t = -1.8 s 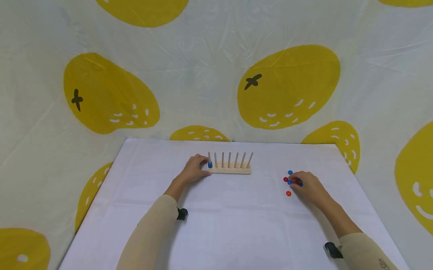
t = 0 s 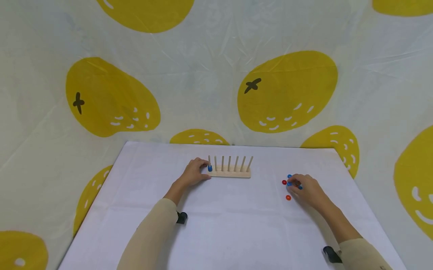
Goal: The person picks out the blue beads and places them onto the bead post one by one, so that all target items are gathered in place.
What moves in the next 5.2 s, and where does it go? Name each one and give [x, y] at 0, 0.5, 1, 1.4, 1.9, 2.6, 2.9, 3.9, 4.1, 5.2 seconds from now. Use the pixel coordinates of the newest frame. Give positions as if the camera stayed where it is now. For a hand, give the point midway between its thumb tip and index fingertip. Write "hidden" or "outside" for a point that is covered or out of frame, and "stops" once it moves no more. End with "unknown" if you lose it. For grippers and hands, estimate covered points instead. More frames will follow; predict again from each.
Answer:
blue bead: [289, 184] [286, 176] [271, 167] [256, 161] [240, 157] [224, 154] [216, 153] [209, 154] [209, 155] [210, 165]
right hand: [294, 186] [291, 178] [275, 169] [259, 163] [244, 159] [227, 156] [219, 155] [212, 156] stops

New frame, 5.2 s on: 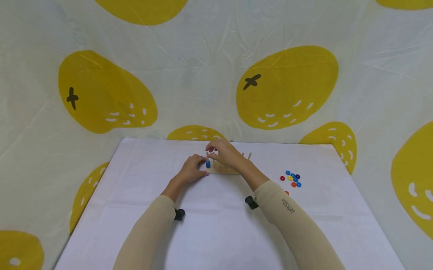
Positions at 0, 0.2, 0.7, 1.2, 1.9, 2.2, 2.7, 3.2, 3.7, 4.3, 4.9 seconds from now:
right hand: [211, 154] [212, 154] [224, 155] [251, 164] [291, 175] [303, 180] [304, 185] [303, 187] [304, 187] [304, 187] [304, 182]

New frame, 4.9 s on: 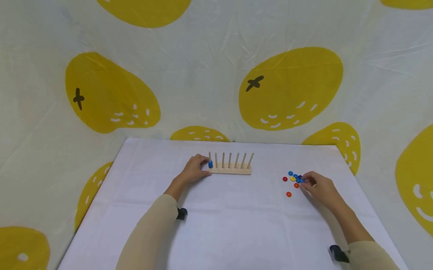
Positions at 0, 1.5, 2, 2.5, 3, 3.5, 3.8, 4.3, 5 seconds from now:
blue bead: [303, 181] [259, 156] [236, 150] [221, 150] [212, 150] [209, 151] [210, 151] [209, 152] [210, 161]
right hand: [307, 183] [263, 158] [240, 152] [225, 152] [216, 152] stops

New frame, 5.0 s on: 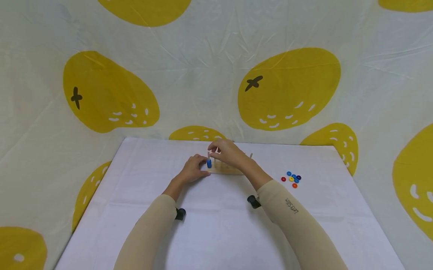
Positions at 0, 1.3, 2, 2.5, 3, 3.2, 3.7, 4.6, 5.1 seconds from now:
right hand: [213, 153] [252, 159] [290, 173] [303, 180] [302, 184] [302, 184] [302, 184] [302, 184] [304, 177]

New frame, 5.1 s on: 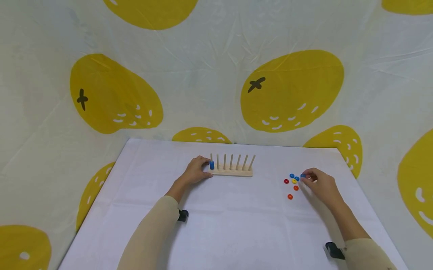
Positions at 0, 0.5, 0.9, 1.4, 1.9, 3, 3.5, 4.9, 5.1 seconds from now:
blue bead: [303, 175] [294, 166] [277, 161] [255, 155] [234, 150] [211, 152] [211, 153] [212, 160] [212, 160]
right hand: [307, 178] [298, 168] [281, 163] [258, 157] [238, 153] [216, 153] stops

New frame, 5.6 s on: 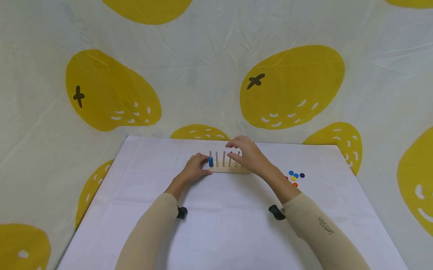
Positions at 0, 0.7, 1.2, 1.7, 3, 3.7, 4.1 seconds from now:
right hand: [231, 152] [277, 162] [298, 167] [302, 174] [301, 176] [304, 173] [300, 170]

